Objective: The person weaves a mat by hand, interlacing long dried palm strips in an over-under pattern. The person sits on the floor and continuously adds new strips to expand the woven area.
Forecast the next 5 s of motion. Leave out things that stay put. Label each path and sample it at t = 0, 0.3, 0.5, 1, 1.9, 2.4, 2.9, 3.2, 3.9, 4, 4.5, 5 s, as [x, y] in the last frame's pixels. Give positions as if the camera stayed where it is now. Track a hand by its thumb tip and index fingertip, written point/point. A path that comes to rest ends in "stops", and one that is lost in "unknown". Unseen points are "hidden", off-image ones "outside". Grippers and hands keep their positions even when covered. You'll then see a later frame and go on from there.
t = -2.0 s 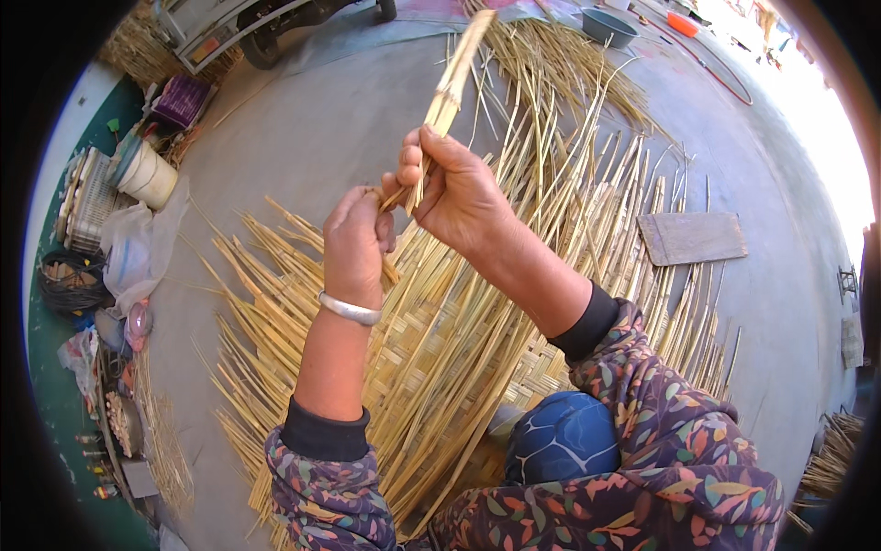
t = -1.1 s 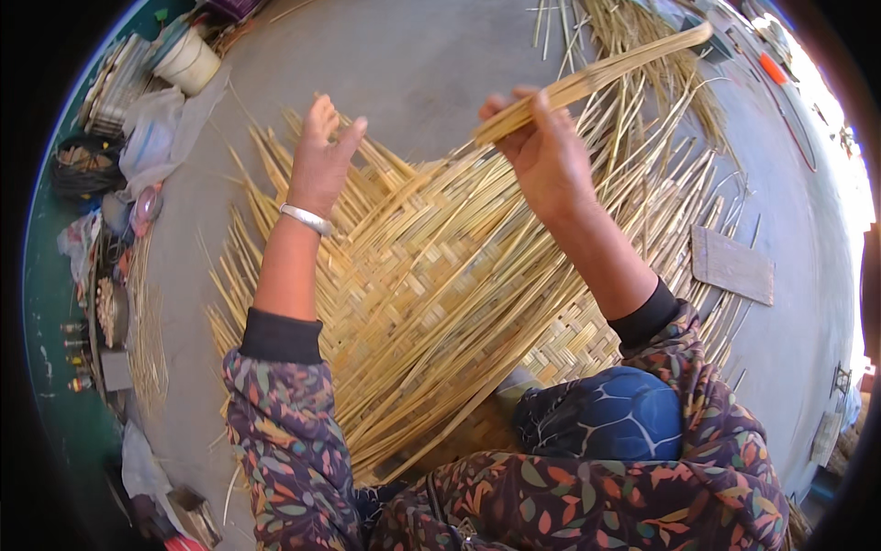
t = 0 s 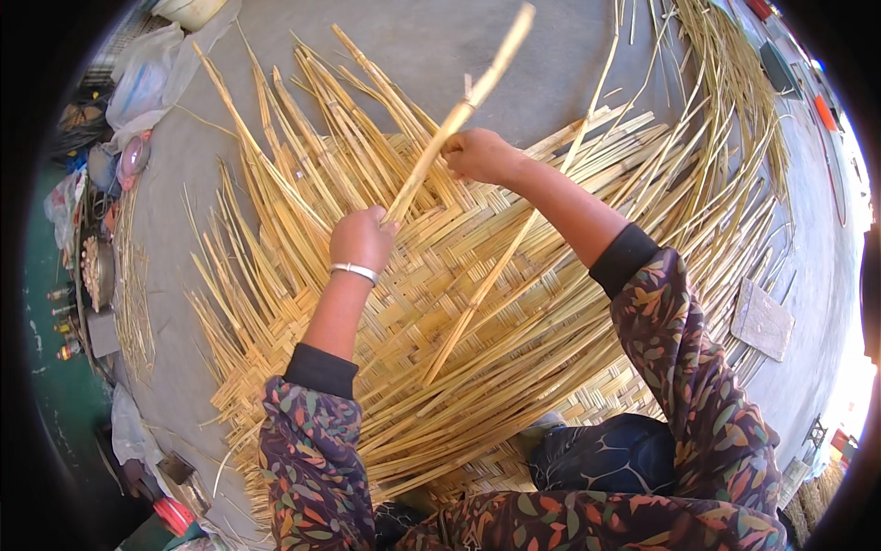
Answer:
wide flat dried palm strip: [456, 120] [345, 129] [349, 135] [331, 141] [453, 115] [505, 118] [536, 132] [543, 132] [422, 96] [400, 100] [483, 105] [546, 120]
left hand: [395, 224]/[381, 229] [375, 216]/[363, 236] [375, 218]/[365, 237] [367, 219]/[360, 240] [391, 215]/[384, 216] [390, 213]/[386, 213] [400, 209]/[392, 194] [461, 184]/[448, 161] [447, 164]/[435, 175] [439, 165]/[429, 179] [449, 174]/[444, 177] [446, 203]/[433, 174]
right hand: [452, 162]/[447, 160] [423, 157]/[424, 155] [412, 160]/[413, 156] [404, 171]/[418, 175] [422, 144]/[419, 140] [458, 147]/[454, 142] [481, 161]/[472, 156] [491, 160]/[485, 159] [454, 155]/[453, 149] [449, 159]/[449, 152] [453, 164]/[456, 157] [481, 147]/[478, 143]

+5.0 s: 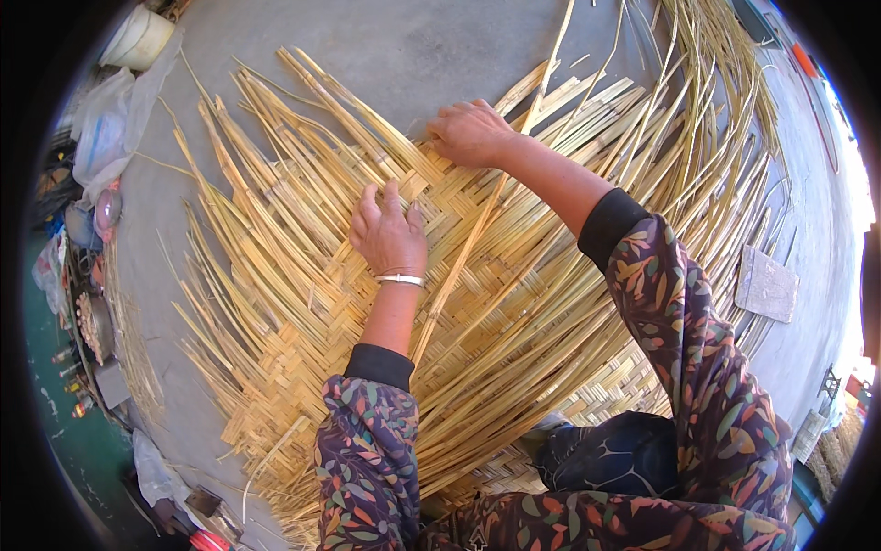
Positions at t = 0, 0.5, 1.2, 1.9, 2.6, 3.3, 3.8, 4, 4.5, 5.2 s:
wide flat dried palm strip: [507, 102] [510, 103] [521, 103] [531, 99] [529, 95] [491, 129] stops
thin pale dried palm strip: [278, 444] [278, 444] [278, 444] [278, 444] [278, 444] [278, 444] [249, 491] [258, 486] [327, 447] [188, 282]
left hand: [413, 209]/[393, 181] [415, 214]/[401, 188] [425, 212]/[409, 185] [436, 213]/[417, 184] [433, 213]/[406, 186] [449, 273]/[433, 248] [294, 434]/[286, 426] [281, 411]/[277, 407] [405, 304]/[396, 292] [271, 298]/[276, 295]
right hand: [440, 142]/[437, 137] [436, 149]/[452, 140] [444, 152]/[456, 134] [448, 155]/[460, 132] [442, 151]/[462, 130] [462, 148]/[455, 135] [461, 279]/[456, 256] [450, 293]/[443, 275] [437, 246]/[421, 265] [322, 201]/[333, 205]

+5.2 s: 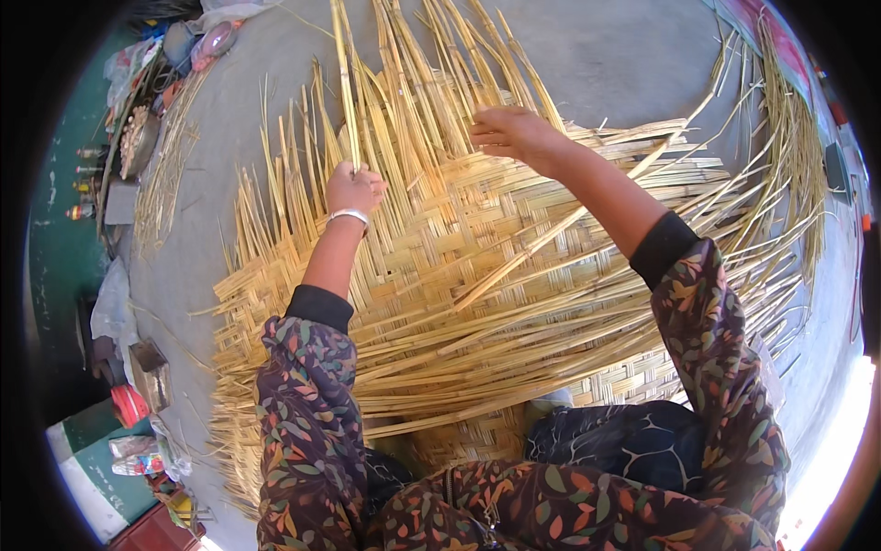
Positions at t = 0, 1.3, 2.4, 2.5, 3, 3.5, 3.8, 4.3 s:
thin pale dried palm strip: [346, 85] [324, 89] [561, 117] [557, 119] [508, 78] [453, 66] [457, 68] [439, 64]
left hand: [366, 168]/[370, 168] [357, 147]/[367, 146] [380, 174]/[375, 177] [415, 162]/[413, 163] [450, 152]/[439, 160] [438, 146]/[431, 156] stops
right hand: [480, 108]/[475, 120] [395, 80]/[374, 95] [515, 127]/[513, 131] [515, 126]/[509, 130] [506, 90]/[508, 102] [483, 114]/[491, 120] stops

